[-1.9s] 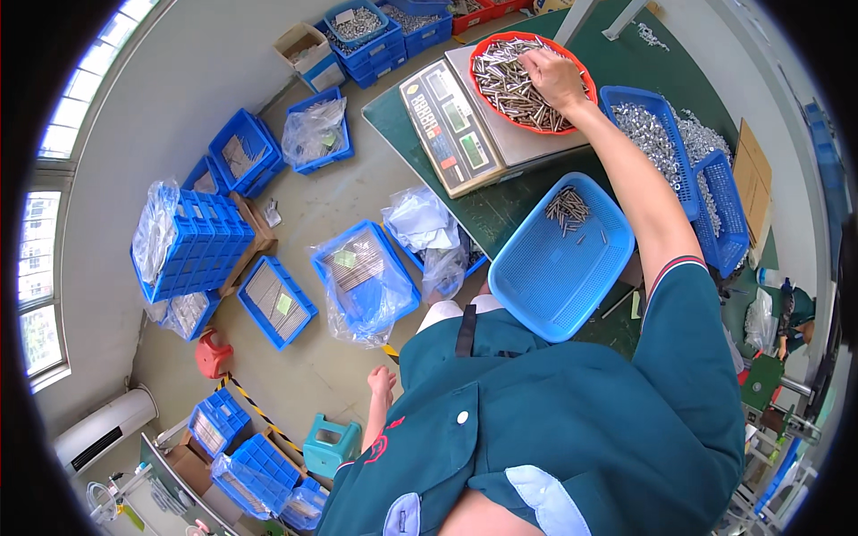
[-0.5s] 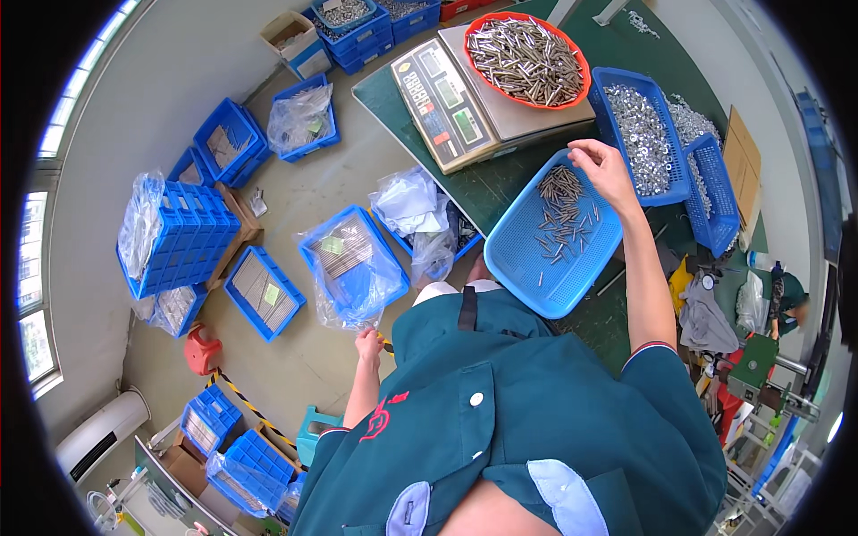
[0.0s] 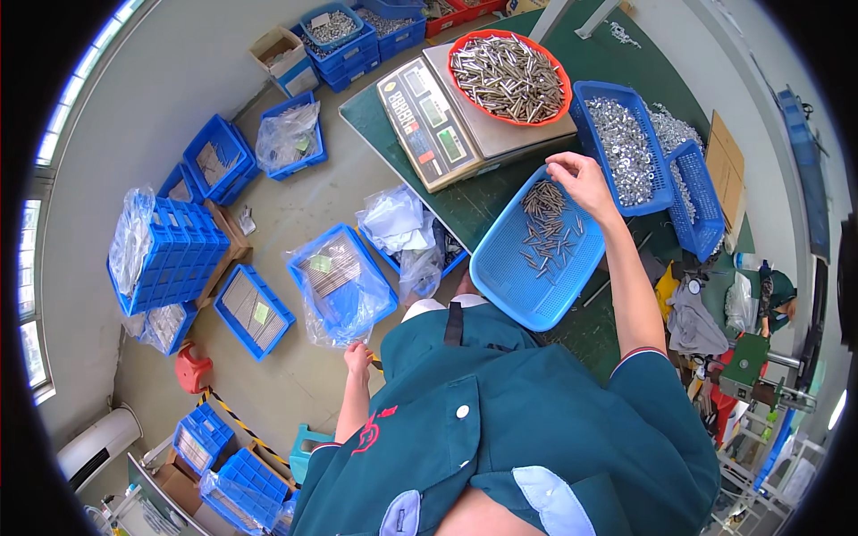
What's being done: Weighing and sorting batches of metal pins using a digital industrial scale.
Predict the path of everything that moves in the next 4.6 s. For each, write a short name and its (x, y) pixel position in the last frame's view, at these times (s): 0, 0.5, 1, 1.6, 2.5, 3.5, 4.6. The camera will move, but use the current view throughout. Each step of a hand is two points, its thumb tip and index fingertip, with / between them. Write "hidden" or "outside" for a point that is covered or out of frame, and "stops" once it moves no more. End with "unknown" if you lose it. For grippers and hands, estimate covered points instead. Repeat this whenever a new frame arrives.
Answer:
few metal pins: hidden hidden hidden (555, 228) (537, 74) hidden hidden
left hand: (360, 345)/(359, 341) (362, 350)/(362, 347) (356, 339)/(356, 336) (366, 356)/(366, 352) (360, 346)/(358, 342) (356, 326)/(356, 322) (354, 334)/(354, 330)
right hand: (548, 167)/(545, 161) (561, 175)/(560, 170) (530, 214)/(559, 186) (551, 222)/(549, 218) (538, 76)/(533, 69) (554, 236)/(549, 232) (553, 279)/(549, 280)

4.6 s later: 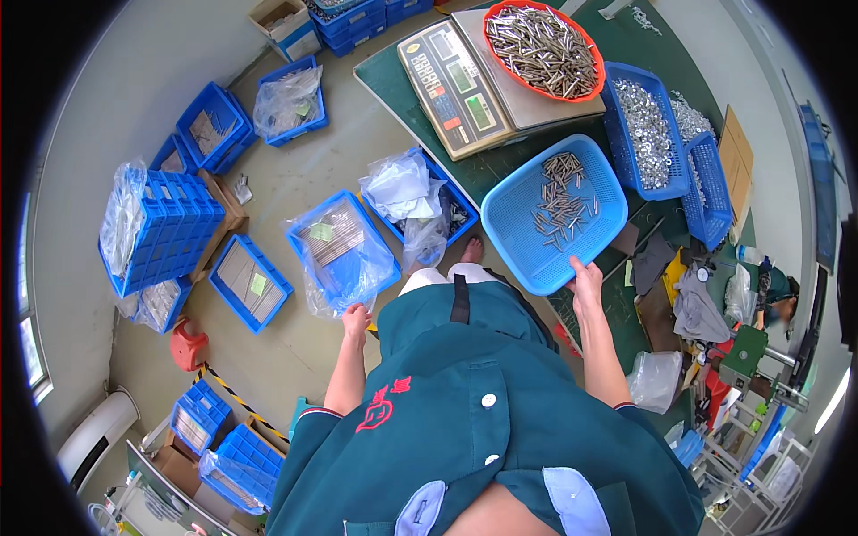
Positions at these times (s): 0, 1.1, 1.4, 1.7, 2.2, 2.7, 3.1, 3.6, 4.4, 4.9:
large handful of metal pins: hidden hidden hidden (549, 40) (558, 39) (557, 28) (606, 77) (555, 195) hidden hidden
left hand: (359, 308)/(358, 303) (556, 90)/(538, 29) (555, 89)/(543, 16) (558, 73)/(540, 12) (565, 42)/(554, 24) (551, 7)/(551, 7) (600, 62)/(599, 60) (551, 190)/(544, 171) (522, 90)/(538, 18) (535, 76)/(539, 15)
right hand: (569, 258)/(565, 258) (562, 74)/(600, 41) (550, 43)/(581, 30) (545, 42)/(563, 30) (566, 32)/(559, 27) (565, 6)/(559, 6) (620, 58)/(608, 57) (563, 180)/(553, 172) (553, 90)/(549, 15) (541, 69)/(543, 16)

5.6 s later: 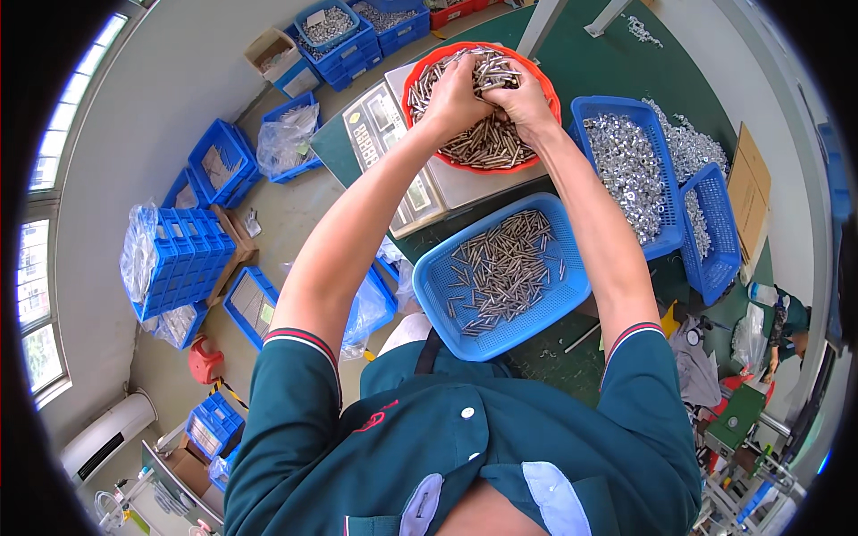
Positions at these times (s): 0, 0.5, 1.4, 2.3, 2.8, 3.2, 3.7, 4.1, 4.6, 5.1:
large handful of metal pins: (492, 75) (504, 68) (509, 270) hidden hidden hidden hidden hidden hidden hidden
large handful of metal pins: hidden hidden hidden hidden hidden hidden (480, 94) (483, 88) (483, 77) (492, 69)
left hand: (492, 106)/(476, 57) (506, 107)/(484, 51) (496, 294)/(499, 249) (470, 121)/(473, 105) (483, 118)/(482, 81) (460, 152)/(436, 73) (474, 140)/(449, 74) (480, 125)/(455, 83) (480, 99)/(466, 80) (490, 91)/(473, 65)
right hand: (477, 91)/(483, 68) (485, 84)/(493, 61) (519, 267)/(515, 243) (505, 149)/(512, 88) (480, 120)/(482, 83) (486, 147)/(479, 56) (480, 130)/(474, 65) (470, 109)/(470, 74) (474, 78)/(480, 63) (481, 67)/(487, 54)

